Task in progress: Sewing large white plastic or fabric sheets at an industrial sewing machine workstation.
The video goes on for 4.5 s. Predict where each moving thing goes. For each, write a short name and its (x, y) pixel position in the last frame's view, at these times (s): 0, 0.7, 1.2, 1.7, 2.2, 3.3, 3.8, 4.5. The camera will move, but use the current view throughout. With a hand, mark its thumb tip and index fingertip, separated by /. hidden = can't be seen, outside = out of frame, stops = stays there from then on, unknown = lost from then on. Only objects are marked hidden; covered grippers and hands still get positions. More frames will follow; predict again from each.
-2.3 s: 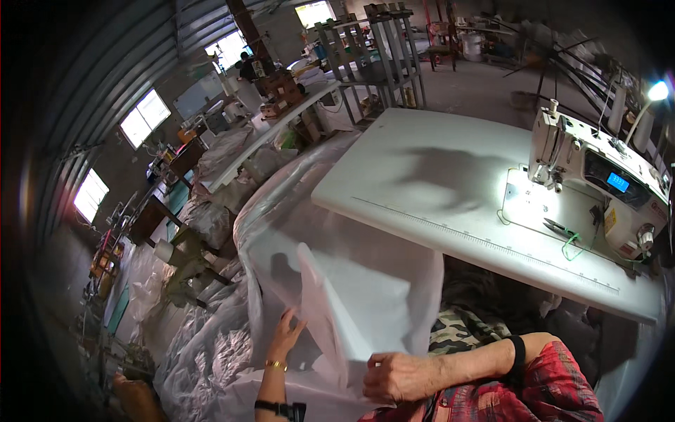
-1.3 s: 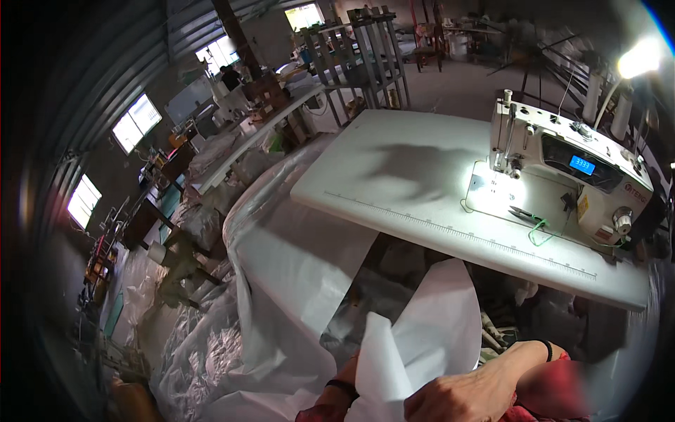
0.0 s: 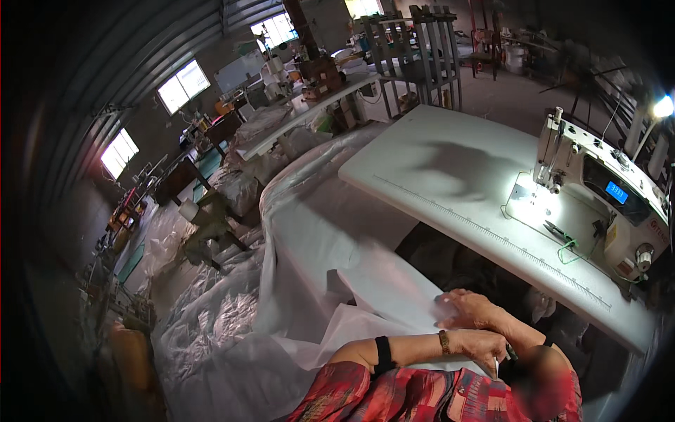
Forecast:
white woven plastic sack: (385, 295) (411, 307) (396, 305) (429, 303) (447, 298) (441, 292) (449, 289) (473, 311)
left hand: (490, 377)/(490, 366) (486, 383)/(485, 373) (487, 386)/(484, 374) (489, 380)/(492, 366) (416, 305)/(425, 312) (398, 277)/(405, 279) (409, 285)/(418, 294) (413, 353)/(426, 351)
right hand: (439, 332)/(441, 301) (461, 308)/(468, 317) (440, 304)/(455, 295) (486, 284)/(485, 288) (507, 272)/(493, 268) (453, 278)/(430, 276) (488, 295)/(493, 288) (480, 346)/(479, 340)

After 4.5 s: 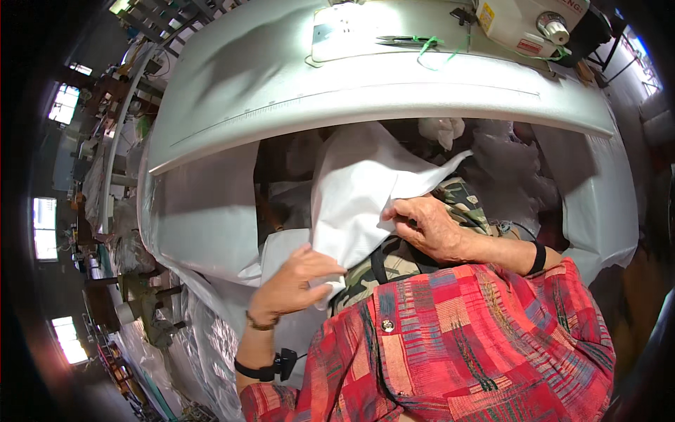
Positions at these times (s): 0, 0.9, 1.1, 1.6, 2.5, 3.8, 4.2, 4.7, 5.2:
white woven plastic sack: (356, 195) (369, 164) (367, 158) (335, 206) (255, 183) (300, 178) (327, 145) stops
left hand: (331, 288)/(342, 275) (413, 199)/(404, 195) (400, 194)/(386, 192) (267, 168)/(274, 165) unknown
right hand: (398, 227)/(392, 220) (383, 250)/(386, 244) (383, 254)/(378, 238) (426, 212)/(431, 206) (421, 191)/(427, 157) (542, 201)/(521, 212) (502, 183)/(493, 202) (491, 191)/(495, 196) (333, 106)/(361, 101)

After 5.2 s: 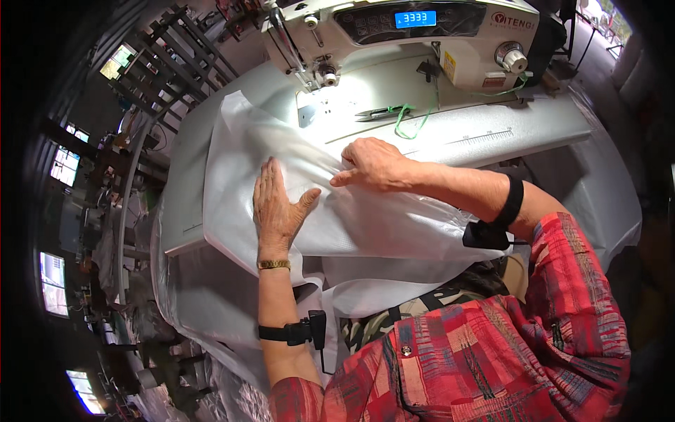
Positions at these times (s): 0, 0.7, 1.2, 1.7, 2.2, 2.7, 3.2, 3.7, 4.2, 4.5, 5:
white woven plastic sack: (337, 216) (345, 209) (346, 205) (343, 218) (348, 220) (369, 223) (375, 209) (361, 220) (356, 217) (363, 215) (434, 199)
clear plastic liner bag: hidden hidden hidden hidden hidden hidden hidden (518, 273) (517, 271) (529, 268) (606, 194)
left hand: (322, 193)/(271, 161) (328, 202)/(276, 160) (299, 182)/(260, 152) (406, 248)/(413, 250) (393, 242)/(397, 255) (371, 238)/(368, 252) (296, 148)/(273, 134) (270, 156)/(261, 148) (240, 170)/(238, 157) (230, 176)/(229, 167) (345, 157)/(334, 123)
right hand: (335, 185)/(358, 176) (358, 161)/(385, 164) (427, 201)/(446, 193) (422, 228)/(417, 235) (416, 239)/(411, 249) (429, 223)/(432, 226) (521, 237)/(520, 238) (519, 272)/(522, 270) (526, 268)/(528, 270) (542, 259)/(541, 259) (665, 192)/(651, 157)

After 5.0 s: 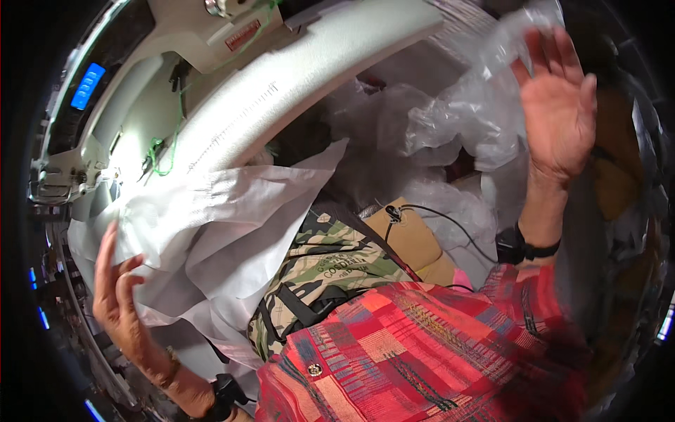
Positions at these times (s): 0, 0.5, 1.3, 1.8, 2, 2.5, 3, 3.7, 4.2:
clear plastic liner bag: (480, 100) hidden (195, 270) (227, 267) (170, 280) (196, 327) (178, 296) (181, 301) (159, 331)
left hand: (126, 264)/(109, 231) (48, 158)/(79, 89) (97, 378)/(92, 375) (311, 290)/(181, 186) (158, 269)/(111, 230) unknown
right hand: (597, 83)/(558, 32) (335, 381)/(171, 293) (345, 170)/(330, 144) (259, 110)/(245, 69) (194, 303)/(86, 254) (361, 190)/(361, 184) (125, 293)/(114, 249) (157, 240)/(178, 223) (207, 318)/(215, 300)

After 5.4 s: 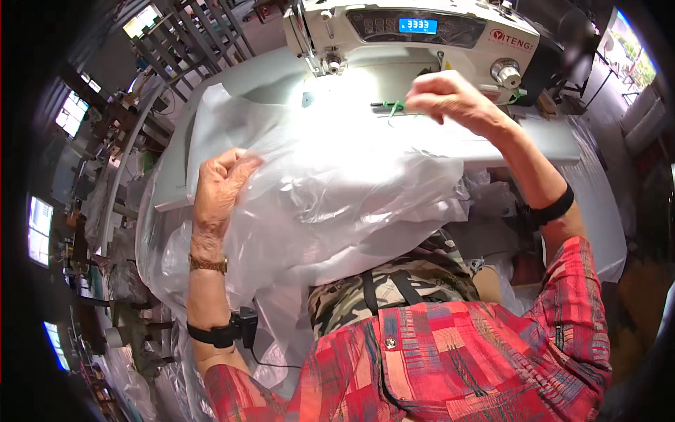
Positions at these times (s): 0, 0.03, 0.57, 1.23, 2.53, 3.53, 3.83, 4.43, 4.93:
clear plastic liner bag: (332, 195) (330, 193) (312, 187) (320, 193) (300, 195) (303, 181) (306, 181) (306, 200) (315, 196)
left hand: (258, 156)/(260, 167) (250, 156)/(255, 166) (231, 157)/(239, 163) (252, 159)/(256, 161) (360, 183)/(363, 106) (308, 133)/(300, 141) (336, 159)/(319, 133) (323, 163)/(314, 168) (303, 156)/(290, 134)
right hand: (410, 99)/(419, 107) (419, 85)/(421, 97) (388, 159)/(396, 172) (390, 185)/(389, 184) (390, 180)/(393, 186) (393, 158)/(379, 165) (381, 175)/(380, 182) (384, 179)/(375, 158) (373, 197)/(359, 195)

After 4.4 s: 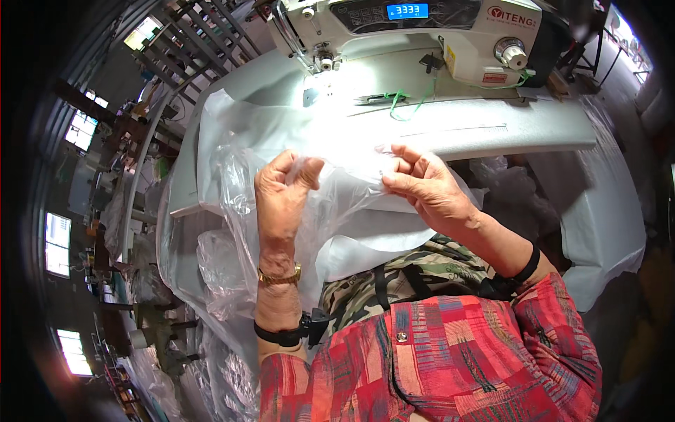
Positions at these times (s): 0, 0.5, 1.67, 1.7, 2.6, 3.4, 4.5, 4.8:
clear plastic liner bag: (311, 200) (319, 196) (278, 198) (278, 198) (275, 203) (290, 206) (273, 196) (284, 207)
left hand: (325, 162)/(317, 168) (303, 159)/(287, 138) (342, 199)/(348, 208) (340, 197)/(347, 206) (98, 183)/(103, 190) (162, 117)/(159, 28) (145, 334)/(144, 320) (148, 265)/(141, 244)
right hand: (386, 175)/(377, 154) (377, 193)/(364, 192) (370, 198)/(368, 207) (371, 197)/(369, 207) (506, 207)/(510, 217) (274, 133)/(284, 148) (395, 66)/(388, 78) (352, 66)/(341, 87)

